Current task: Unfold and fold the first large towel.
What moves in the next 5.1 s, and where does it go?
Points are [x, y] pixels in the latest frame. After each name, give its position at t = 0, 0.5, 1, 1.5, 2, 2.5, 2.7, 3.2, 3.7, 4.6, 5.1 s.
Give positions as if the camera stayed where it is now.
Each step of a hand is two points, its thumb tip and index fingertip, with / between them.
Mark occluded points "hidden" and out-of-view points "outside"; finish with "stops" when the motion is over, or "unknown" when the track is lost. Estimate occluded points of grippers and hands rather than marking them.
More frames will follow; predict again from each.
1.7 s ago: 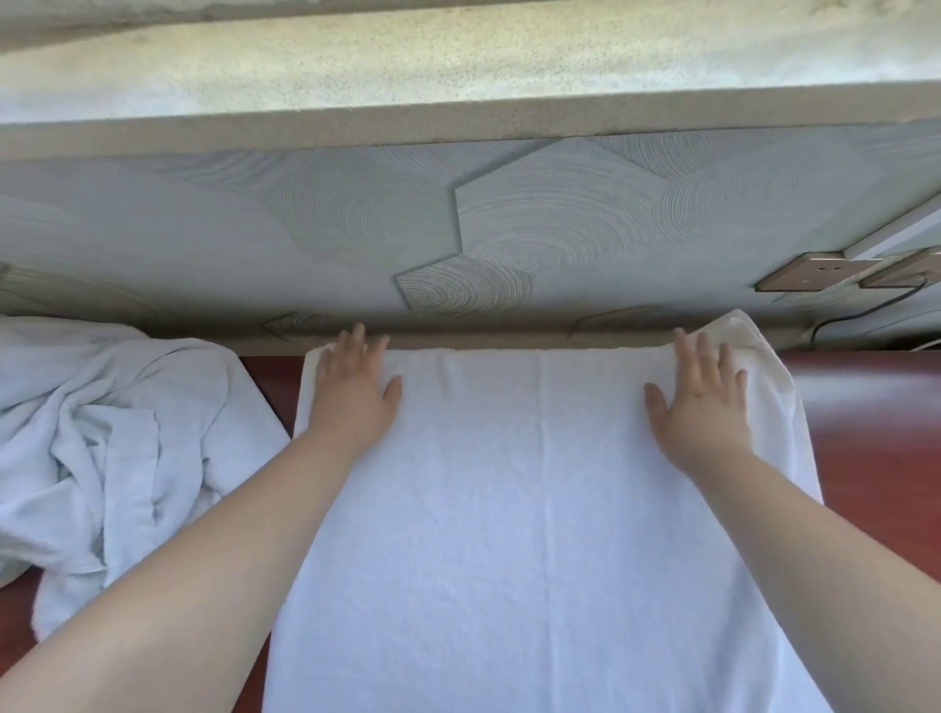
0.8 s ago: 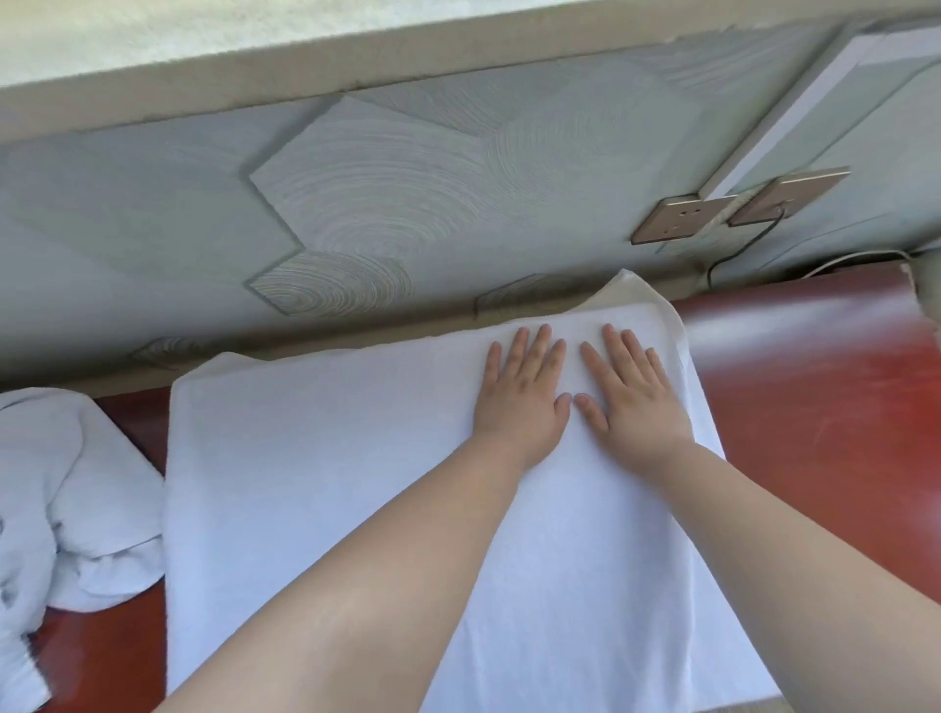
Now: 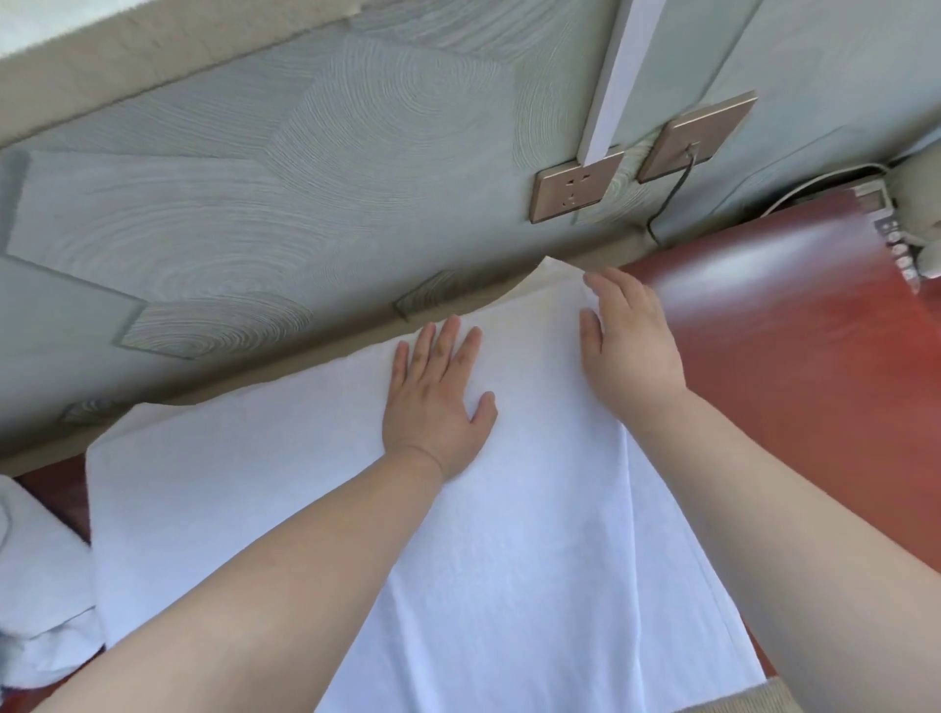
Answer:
large white towel: [441, 588] [430, 610] [406, 615] [435, 625] [444, 606] [444, 604] [444, 603] [450, 608] [448, 602] [432, 582] [410, 581]
left hand: [481, 394]/[466, 333] [482, 390]/[468, 332] [555, 547]/[557, 475] [567, 549]/[570, 479] [566, 544]/[567, 473] [563, 545]/[567, 475] [564, 544]/[568, 475] [566, 547]/[567, 475] [567, 547]/[568, 475] [565, 550]/[564, 472] [564, 548]/[537, 460]
right hand: [590, 315]/[593, 281] [650, 544]/[621, 526] [606, 608]/[577, 603] [669, 602]/[681, 646] [697, 639]/[673, 587] [664, 648]/[633, 611] [694, 710]/[658, 655] outside outside [658, 457]/[642, 443] [576, 427]/[595, 366]

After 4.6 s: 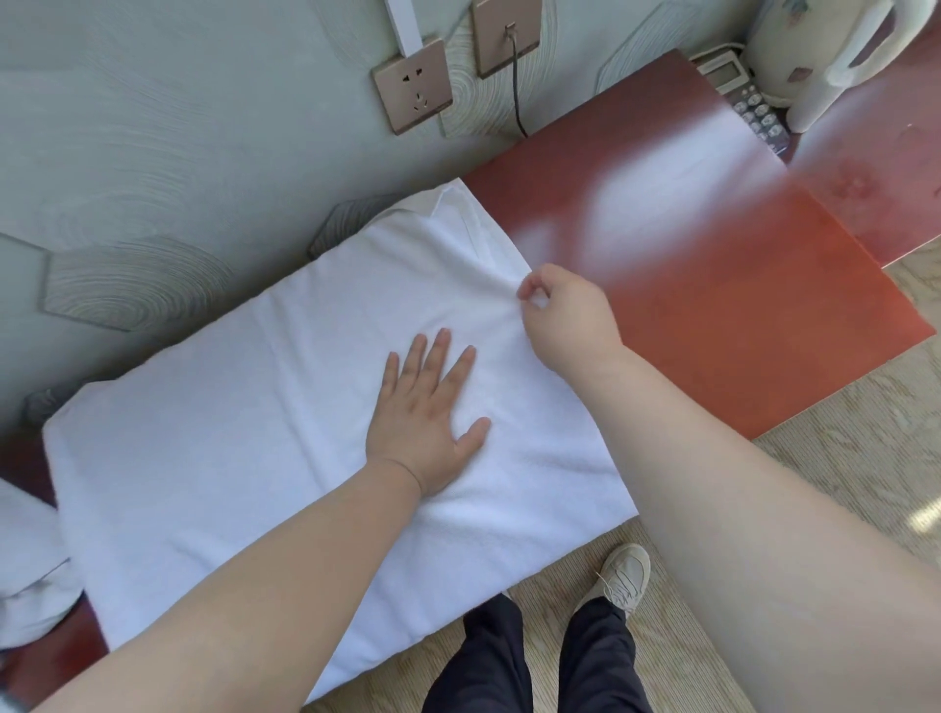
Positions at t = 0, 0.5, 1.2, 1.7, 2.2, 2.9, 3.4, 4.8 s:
large white towel: [353, 456] [338, 464] [340, 464] [344, 468] [348, 484] [342, 462] [317, 478] [282, 507]
left hand: [480, 415]/[464, 345] [479, 413]/[440, 342] [476, 414]/[443, 344] [472, 416]/[439, 344] [453, 397]/[400, 343] [174, 663]/[116, 636] [140, 550]/[91, 515] [83, 366]/[102, 363]
right hand: [536, 305]/[520, 296] [461, 297]/[473, 244] [416, 219]/[432, 187] [403, 237]/[415, 206] [419, 325]/[416, 275] [288, 523]/[283, 456] [198, 450]/[202, 392] [181, 426]/[178, 365]

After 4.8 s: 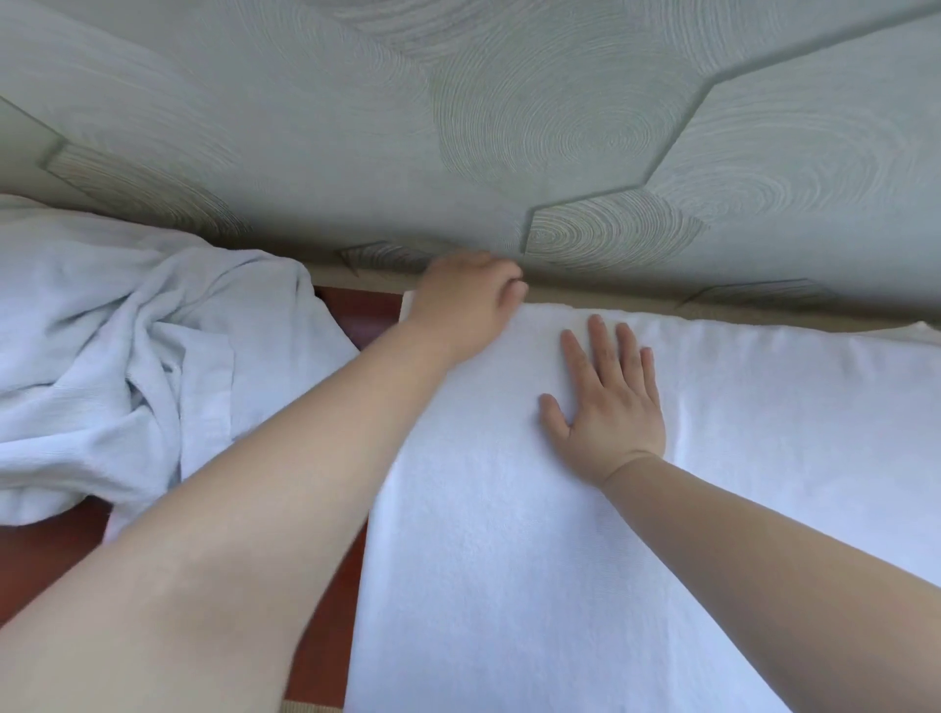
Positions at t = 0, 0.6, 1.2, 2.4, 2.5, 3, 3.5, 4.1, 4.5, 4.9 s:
large white towel: [669, 581] [658, 564] [664, 567] [674, 596] [685, 593] [705, 627] [741, 670] [729, 639] [706, 630] [695, 637]
left hand: [515, 282]/[508, 280] [422, 333]/[417, 286] [400, 490]/[383, 423] [487, 574]/[463, 499] [484, 570]/[462, 503] outside/[767, 664] outside outside outside/[364, 694] outside/[391, 689]
right hand: [548, 395]/[574, 333] [551, 393]/[592, 331] [550, 392]/[592, 332] [653, 676]/[683, 602] [695, 709]/[714, 627] outside/[902, 706] outside outside outside outside

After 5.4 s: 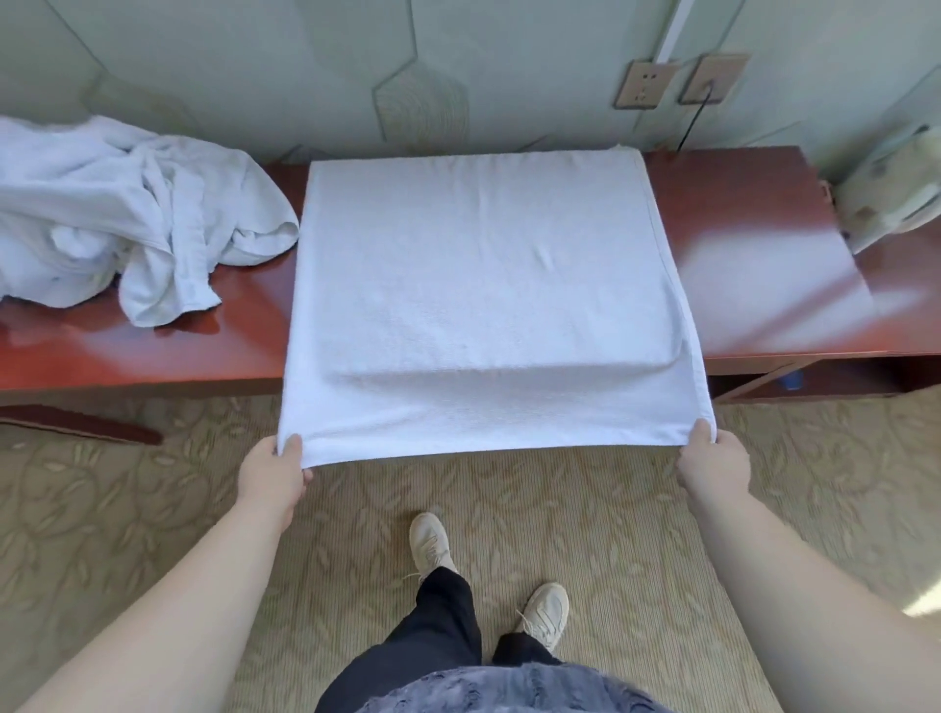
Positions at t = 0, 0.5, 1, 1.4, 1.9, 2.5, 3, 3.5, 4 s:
large white towel: [493, 294] [505, 305] [501, 304] [501, 298] [502, 298] stops
left hand: [289, 438]/[299, 446] [286, 446]/[278, 446] [284, 446]/[293, 449] [279, 441]/[287, 431] [274, 437]/[280, 429] [282, 447]/[288, 441] [283, 454]/[288, 448] stops
right hand: [708, 422]/[693, 447] [710, 410]/[718, 408] [714, 409]/[725, 413] [723, 406]/[728, 418] [710, 385]/[713, 391] [719, 401]/[725, 419] [728, 422]/[717, 425] [716, 419]/[717, 417] [708, 417]/[707, 396]

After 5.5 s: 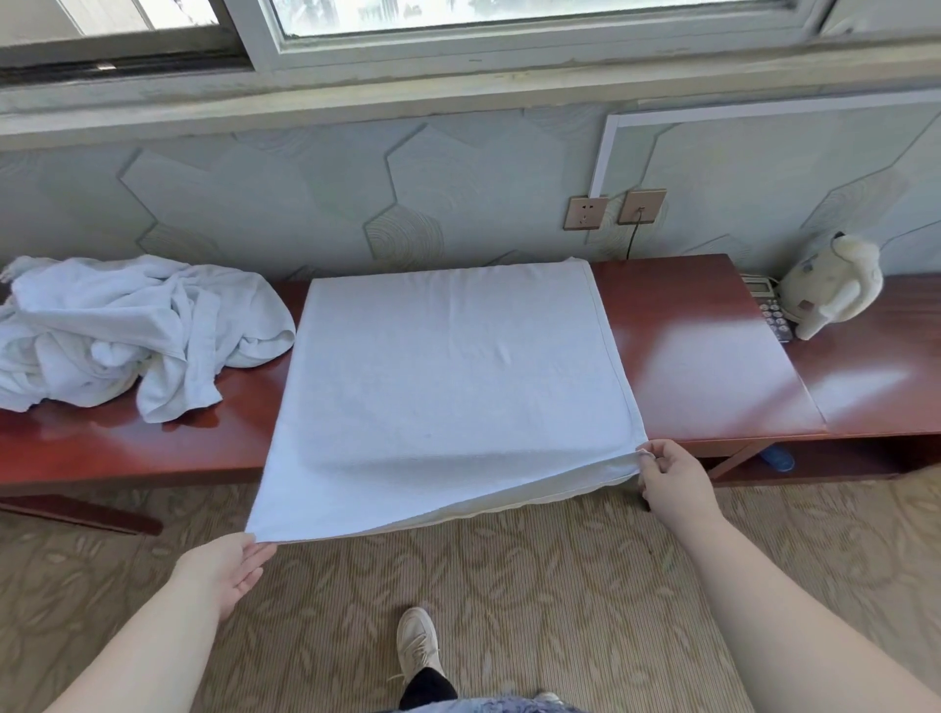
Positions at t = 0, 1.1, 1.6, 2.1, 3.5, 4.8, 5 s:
large white towel: [453, 397] [470, 406] [468, 401] [462, 398] [463, 360] [407, 118] [420, 168]
left hand: [249, 547]/[262, 546] [627, 456]/[626, 465] [600, 482]/[636, 483] [502, 516]/[512, 517] [185, 400]/[210, 376] [128, 25]/[151, 16] [152, 103]/[177, 100]
right hand: [642, 454]/[637, 457] [635, 465]/[636, 440] [626, 466]/[632, 444] [651, 499]/[652, 511] [716, 349]/[702, 345] outside [651, 80]/[644, 78]

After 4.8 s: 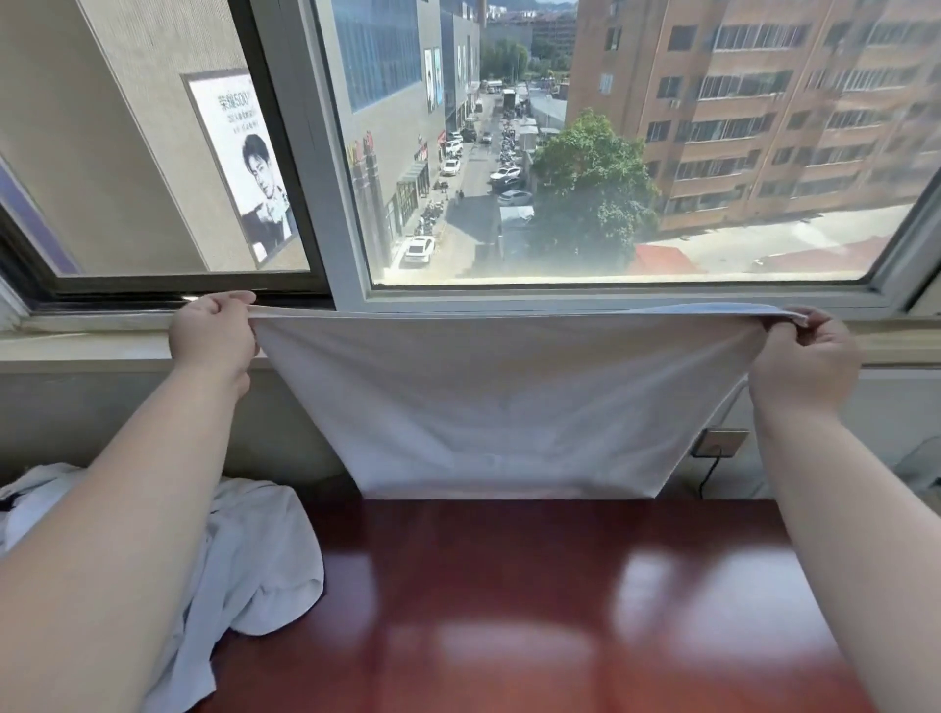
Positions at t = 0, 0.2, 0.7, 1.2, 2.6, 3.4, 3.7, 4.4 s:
large white towel: [515, 419] [524, 470] [564, 614] outside outside [523, 621] [516, 608] [521, 617]
left hand: [230, 311]/[256, 303] [232, 382]/[260, 377] outside/[245, 692] outside outside [314, 503]/[321, 524] [330, 492]/[340, 505] [357, 510]/[345, 520]
right hand: [790, 324]/[780, 313] [792, 398]/[780, 392] [890, 697]/[854, 662] outside outside [725, 522]/[724, 534] [698, 502]/[701, 515] [672, 533]/[676, 544]

